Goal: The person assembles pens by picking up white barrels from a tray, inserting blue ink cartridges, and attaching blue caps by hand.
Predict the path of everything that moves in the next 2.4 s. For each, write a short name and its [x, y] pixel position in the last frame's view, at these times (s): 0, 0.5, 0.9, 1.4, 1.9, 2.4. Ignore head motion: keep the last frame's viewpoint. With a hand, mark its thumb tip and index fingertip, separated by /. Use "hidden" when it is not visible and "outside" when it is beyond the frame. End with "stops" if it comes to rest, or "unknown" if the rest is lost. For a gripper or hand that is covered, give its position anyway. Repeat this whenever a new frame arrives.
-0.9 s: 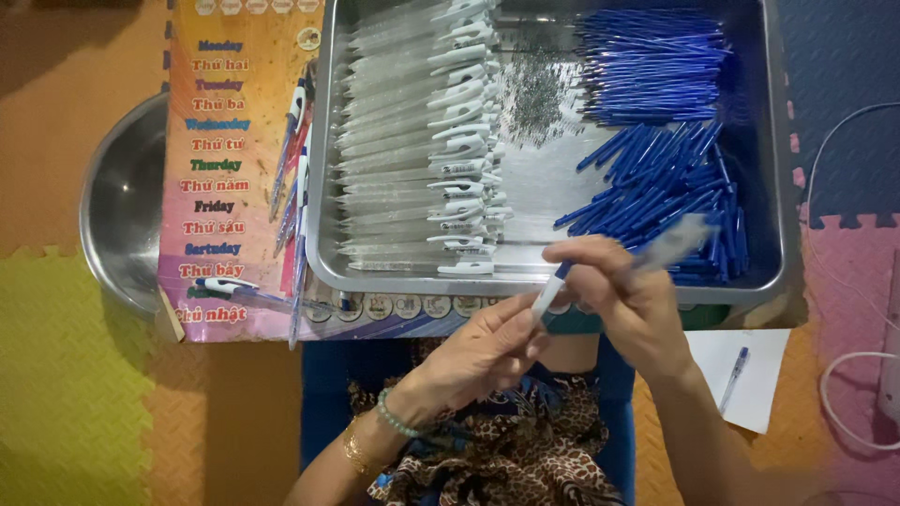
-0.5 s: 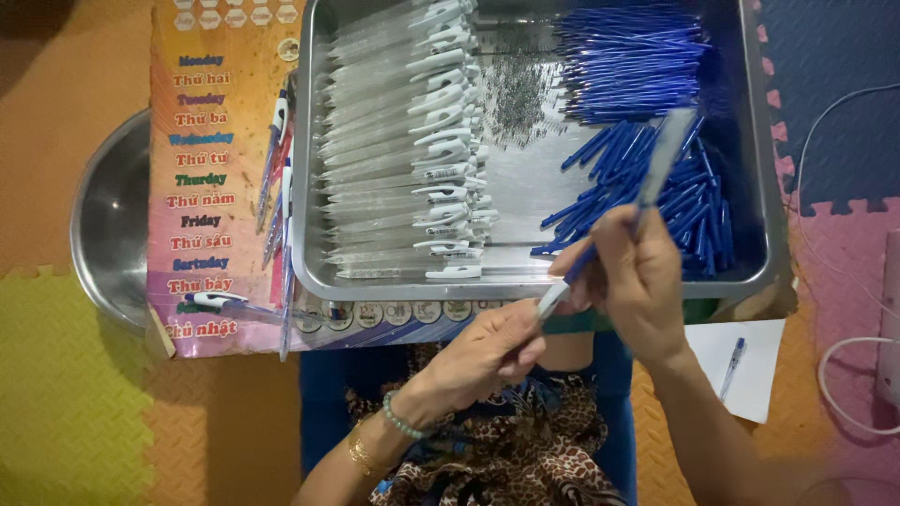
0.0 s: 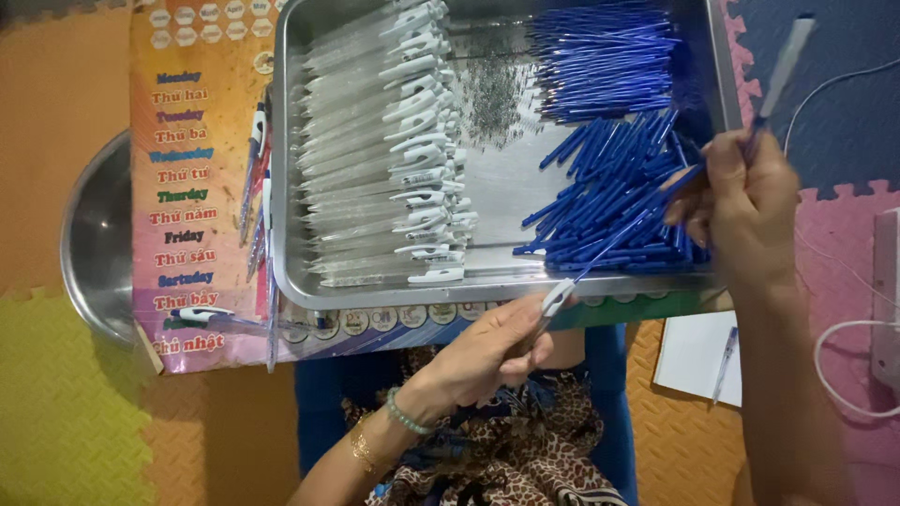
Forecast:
clear pen barrel with white clip: [551, 302] [572, 313] [572, 311] [561, 297] [511, 285] [486, 172]
assembled blue and white pen: [769, 101] [776, 113] [847, 85] [716, 140] [757, 63] [744, 10]
blue pen cap: [678, 184] [673, 211] [719, 186] [689, 179] hidden hidden
blue ink cartridge: [607, 249] [617, 269] [617, 278] [602, 255] [617, 165] hidden
left hand: [539, 310]/[572, 294] [562, 318]/[588, 288] [567, 314]/[599, 291] [559, 296]/[586, 274] [525, 283]/[547, 239] [500, 180]/[504, 174]
right hand: [724, 136]/[713, 156] [713, 156]/[706, 173] [761, 132]/[753, 149] [695, 174]/[685, 168] [700, 95]/[692, 117] [706, 30]/[699, 34]

